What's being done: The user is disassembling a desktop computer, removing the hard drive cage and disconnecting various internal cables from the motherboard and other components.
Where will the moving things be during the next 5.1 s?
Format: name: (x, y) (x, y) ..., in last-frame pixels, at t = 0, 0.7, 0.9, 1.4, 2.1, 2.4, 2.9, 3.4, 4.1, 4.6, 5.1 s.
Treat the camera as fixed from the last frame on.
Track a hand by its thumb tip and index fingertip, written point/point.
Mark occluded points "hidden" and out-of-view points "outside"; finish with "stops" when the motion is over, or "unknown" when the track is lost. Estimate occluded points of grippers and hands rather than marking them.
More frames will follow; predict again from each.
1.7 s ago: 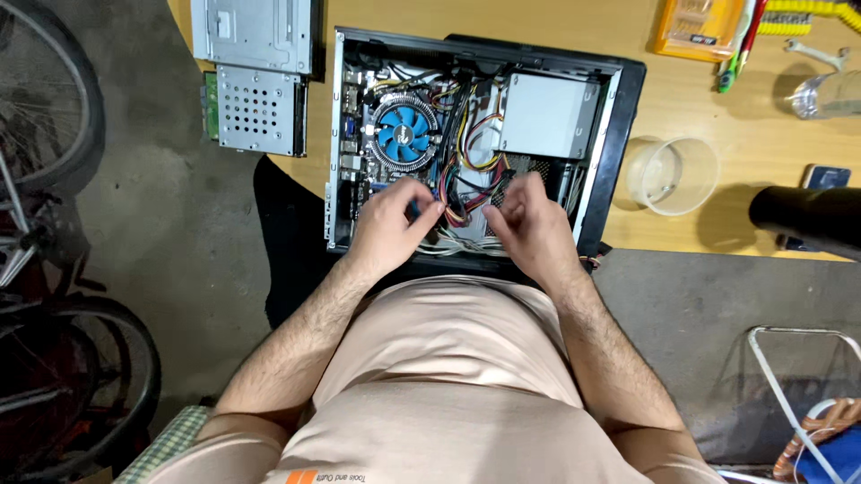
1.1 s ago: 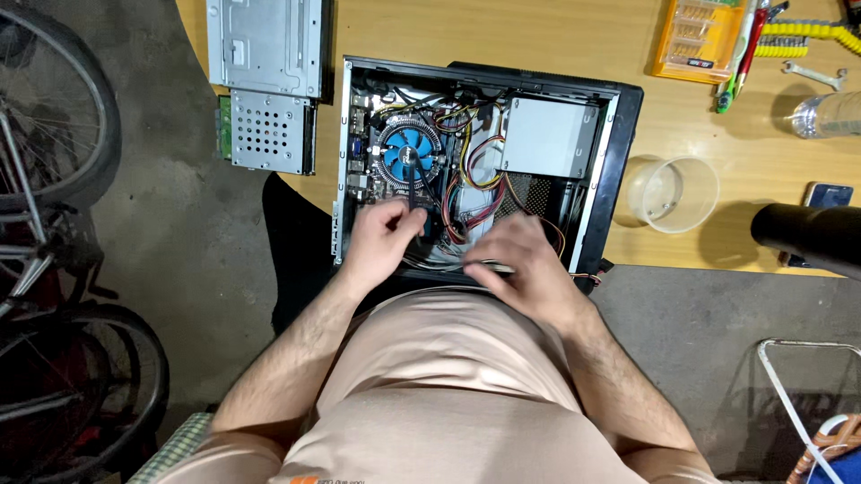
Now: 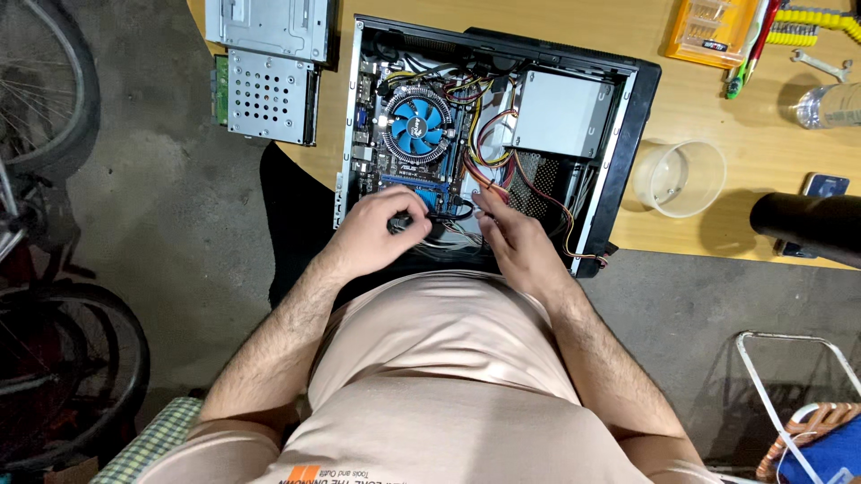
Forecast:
black SATA data cables: (420, 226) (433, 260) (429, 268) (428, 272) (428, 266) (429, 262) (439, 274) (462, 321) (472, 339) (515, 254) (512, 219)
left hand: (423, 220)/(417, 226) (448, 211)/(449, 199) (445, 213)/(451, 198) (443, 213)/(452, 201) (442, 207)/(455, 203) (442, 209)/(458, 203) (442, 210)/(457, 203) (452, 248)/(455, 221) (467, 329)/(493, 289) (491, 296)/(504, 234) (481, 223)/(488, 230)
right hand: (482, 220)/(478, 187) (472, 229)/(468, 200) (468, 226)/(461, 204) (464, 227)/(456, 201) (464, 203)/(460, 205) (464, 204)/(462, 209) (467, 206)/(462, 214) (473, 244)/(464, 242) (508, 263)/(511, 262) (543, 254)/(560, 212) (548, 234)/(556, 186)

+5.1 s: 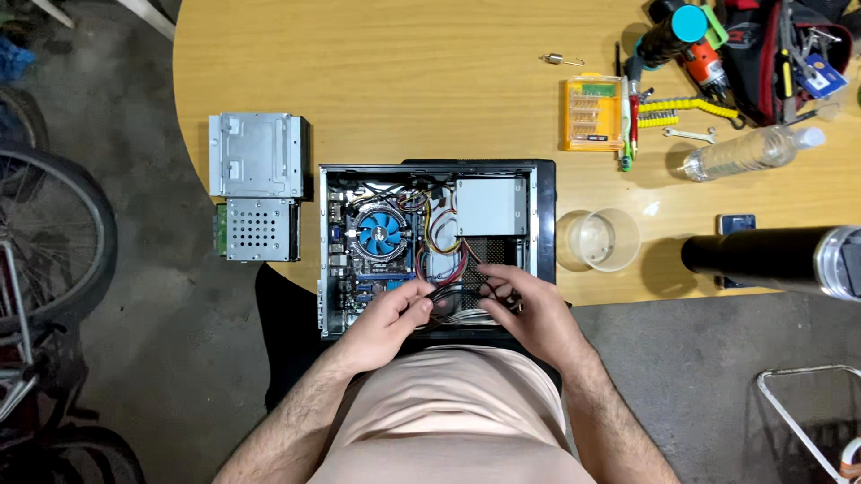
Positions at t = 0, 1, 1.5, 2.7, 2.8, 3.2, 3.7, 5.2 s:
black SATA data cables: (455, 296) (292, 161) (316, 182) (240, 190) stops
multicolored 24-pin power cable: (441, 278) (441, 278) (441, 278) (441, 278) (441, 278) (441, 278) (440, 287) (424, 288)
left hand: (429, 303)/(437, 308) (283, 193)/(297, 200) (312, 207)/(313, 208) (298, 257)/(294, 273) (311, 269)/(297, 302) (397, 308)/(384, 316) (416, 284)/(412, 283) (409, 277)/(418, 258)
right hand: (486, 303)/(480, 265) (391, 288)/(386, 280) (396, 290)/(393, 285) (387, 314)/(399, 327) (391, 317)/(414, 335) (424, 330)/(443, 346) (461, 320)/(442, 309) (435, 278)/(426, 262)

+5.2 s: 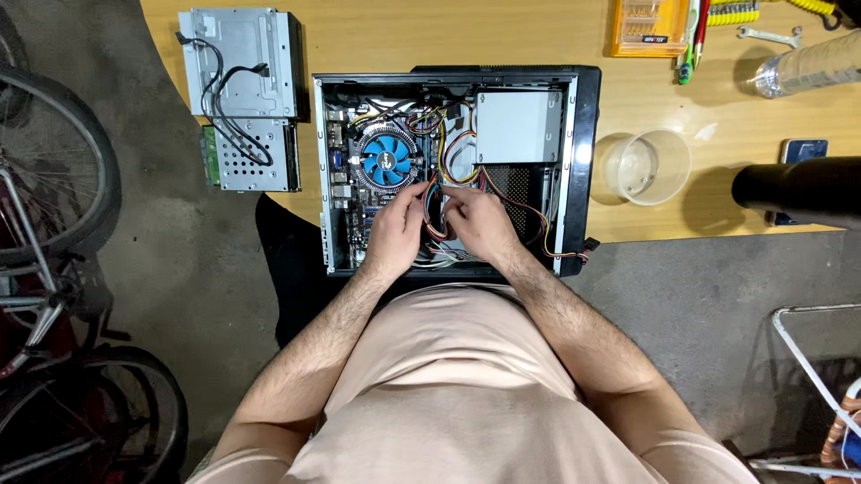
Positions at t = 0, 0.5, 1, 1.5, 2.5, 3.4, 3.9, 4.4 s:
multicolored 24-pin power cable: (437, 222) (438, 220) (447, 207) (465, 221) (465, 224) (463, 221) stops
left hand: (420, 209)/(430, 188) (434, 201)/(437, 169) (428, 211)/(432, 169) (429, 201)/(430, 162) (427, 200)/(427, 161) (419, 177)/(424, 151) (418, 176)/(424, 153) (418, 208)/(425, 160)
right hand: (449, 210)/(440, 192) (447, 193)/(439, 187) (433, 213)/(435, 205) (438, 176)/(451, 180) (437, 187)/(452, 192) (435, 177)/(450, 188) (437, 177)/(451, 186) (447, 178)/(457, 200)

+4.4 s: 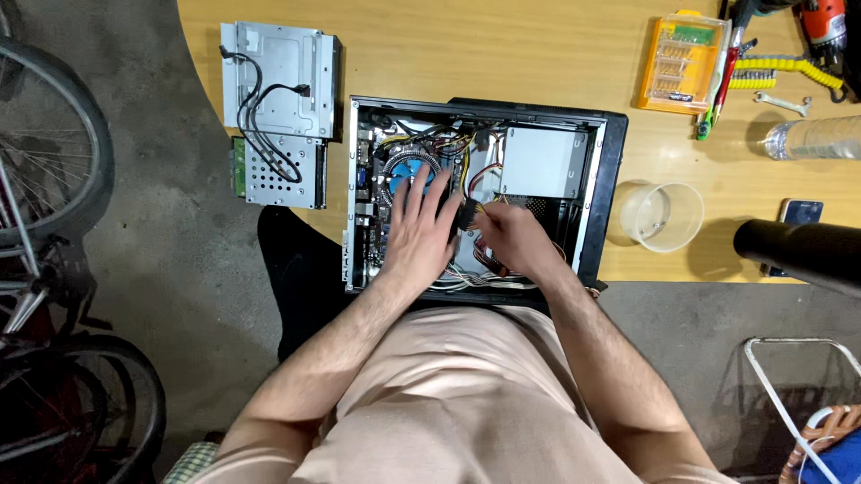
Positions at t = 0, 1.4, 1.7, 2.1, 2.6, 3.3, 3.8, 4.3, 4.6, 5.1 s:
multicolored 24-pin power cable: (486, 249) (528, 284) (560, 272) (559, 270) (541, 270) stops
red and yellow drive power cable: (484, 172) (484, 172) (484, 172) (484, 172) (484, 172) (484, 172) (484, 172) (484, 172) (488, 195) (510, 218)
left hand: (443, 239)/(457, 195) (499, 312)/(511, 287) (476, 273)/(478, 262) (473, 286)/(478, 276) (451, 286)/(461, 275) (448, 285)/(454, 281) (444, 287)/(451, 276) (468, 285)/(470, 280) (484, 244)/(474, 202) (502, 249)/(507, 236)
right hand: (478, 216)/(485, 237) (546, 318)/(539, 303) (616, 378)/(595, 348) (604, 330)/(606, 303) (538, 323)/(545, 322) (477, 307)/(478, 309) (516, 341)/(510, 314) (527, 324)/(523, 316) (492, 308)/(501, 310) (520, 225)/(518, 216)

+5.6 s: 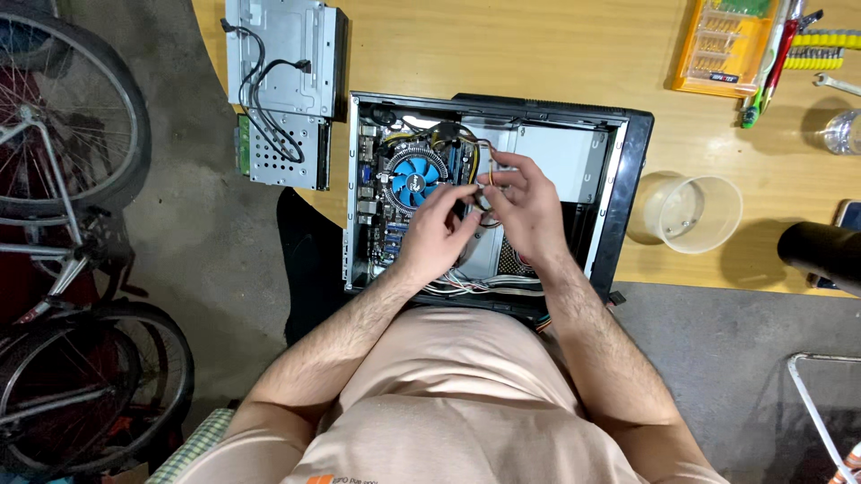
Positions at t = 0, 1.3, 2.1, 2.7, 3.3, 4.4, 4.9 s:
red and yellow drive power cable: (487, 188) (542, 333) (577, 356) (580, 324) (566, 315) hidden hidden
yellow and black CPU power cable: (474, 151) (474, 151) (474, 151) (474, 151) (474, 151) (474, 151) (412, 136)
left hand: (477, 218)/(478, 191) (540, 387)/(548, 390) (571, 450)/(611, 388) (558, 362)/(557, 347) (543, 367)/(532, 343) (385, 190)/(368, 197) (373, 161)/(368, 152)
right hand: (488, 193)/(494, 158) (562, 305)/(541, 294) (604, 305)/(585, 260) (590, 337)/(591, 317) (574, 317)/(591, 302) (440, 198)/(434, 190) (417, 140)/(405, 138)

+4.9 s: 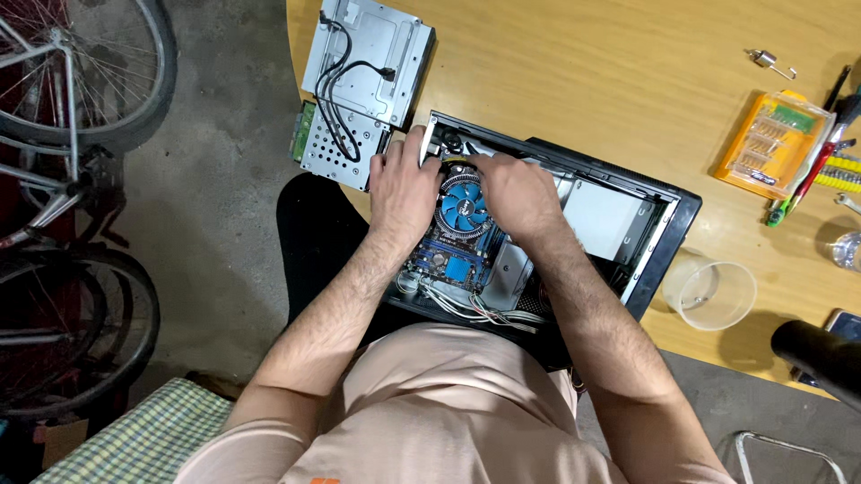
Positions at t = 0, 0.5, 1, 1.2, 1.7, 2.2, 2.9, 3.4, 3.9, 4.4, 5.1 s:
yellow and black CPU power cable: (474, 161) (455, 163) (505, 172) (523, 176) (523, 182) (522, 182) (525, 180) (522, 175) (522, 173) (524, 178) (535, 175)
left hand: (435, 177)/(433, 168) (430, 168)/(432, 167) (406, 199)/(407, 166) (408, 199)/(406, 166) (404, 199)/(397, 167) (404, 198)/(398, 166) (403, 201)/(397, 167) (404, 203)/(397, 167) (404, 201)/(396, 166) (398, 201)/(393, 166) (412, 199)/(400, 165)
right hand: (484, 169)/(470, 163) (453, 175)/(448, 163) (448, 168)/(445, 164) (438, 158)/(447, 163) (439, 168)/(443, 161) (441, 161)/(440, 161) (441, 165)/(441, 162) (449, 156)/(447, 162) (445, 154)/(441, 157) (443, 161)/(447, 162) (543, 197)/(546, 186)

